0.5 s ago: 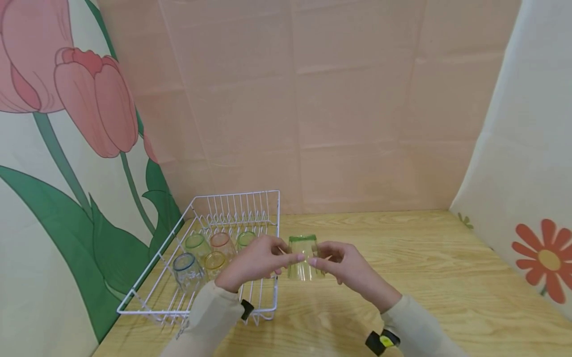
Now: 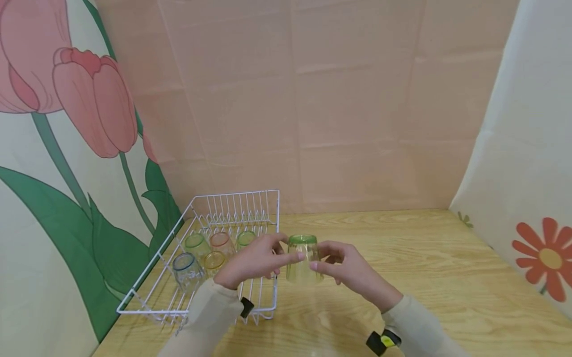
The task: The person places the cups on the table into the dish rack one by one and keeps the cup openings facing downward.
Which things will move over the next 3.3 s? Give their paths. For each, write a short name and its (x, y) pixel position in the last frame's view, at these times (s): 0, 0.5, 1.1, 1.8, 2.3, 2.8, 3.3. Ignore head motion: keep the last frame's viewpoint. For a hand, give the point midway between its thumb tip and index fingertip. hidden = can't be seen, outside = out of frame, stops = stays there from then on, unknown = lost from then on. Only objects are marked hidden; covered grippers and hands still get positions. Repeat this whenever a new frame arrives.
green translucent cup: (303, 258) (304, 259) (305, 262) (304, 263) (295, 257) (259, 251) (248, 262)
left hand: (313, 250) (316, 254) (318, 259) (319, 259) (308, 250) (271, 241) (259, 254)

